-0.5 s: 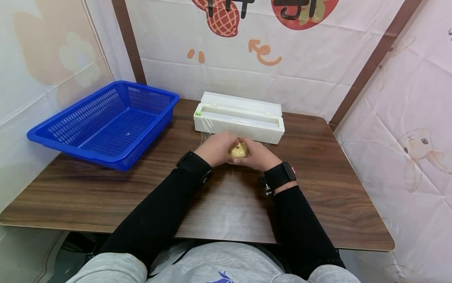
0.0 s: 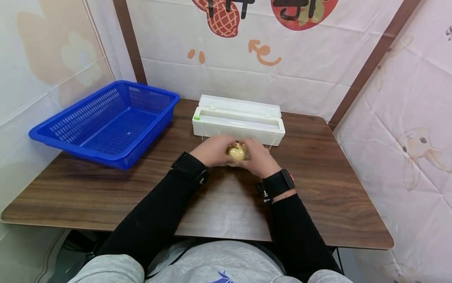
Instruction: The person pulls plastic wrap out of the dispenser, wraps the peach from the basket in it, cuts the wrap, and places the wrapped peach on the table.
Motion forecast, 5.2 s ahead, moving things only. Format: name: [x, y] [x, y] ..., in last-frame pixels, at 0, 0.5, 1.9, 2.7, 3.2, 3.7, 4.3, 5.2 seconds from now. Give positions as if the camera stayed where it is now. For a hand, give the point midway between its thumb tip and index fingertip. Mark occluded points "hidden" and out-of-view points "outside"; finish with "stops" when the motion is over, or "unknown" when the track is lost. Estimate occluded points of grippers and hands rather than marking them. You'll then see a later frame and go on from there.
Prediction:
clear plastic wrap sheet: [237, 144] [239, 147] [242, 146] [241, 148] [253, 153] [248, 146] [242, 122] [240, 142]
yellow-pink peach: [237, 152] [239, 154] [240, 150] [239, 150] [245, 151] [239, 143] [229, 121] [227, 139]
left hand: [227, 155] [228, 156] [228, 150] [229, 149] [233, 148] [229, 140] [218, 124] [213, 142]
right hand: [227, 152] [231, 152] [235, 146] [241, 141] [260, 132] [252, 133] [251, 133] [250, 128]

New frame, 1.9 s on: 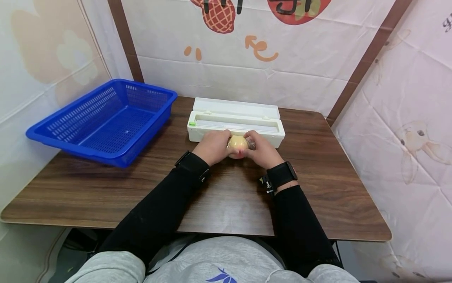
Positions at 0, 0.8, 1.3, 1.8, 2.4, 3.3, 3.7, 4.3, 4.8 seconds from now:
clear plastic wrap sheet: [239, 143] [238, 145] [251, 150] [245, 143] [238, 119] [236, 139] [233, 147] [229, 154] [227, 156]
yellow-pink peach: [237, 147] [236, 147] [242, 148] [237, 140] [225, 117] [223, 136] [224, 152] [222, 170] [223, 180]
left hand: [225, 147] [226, 146] [231, 145] [226, 137] [214, 121] [209, 139] [205, 153] [203, 176] [207, 185]
right hand: [232, 143] [238, 137] [257, 128] [250, 129] [249, 129] [247, 125] [247, 124] unknown

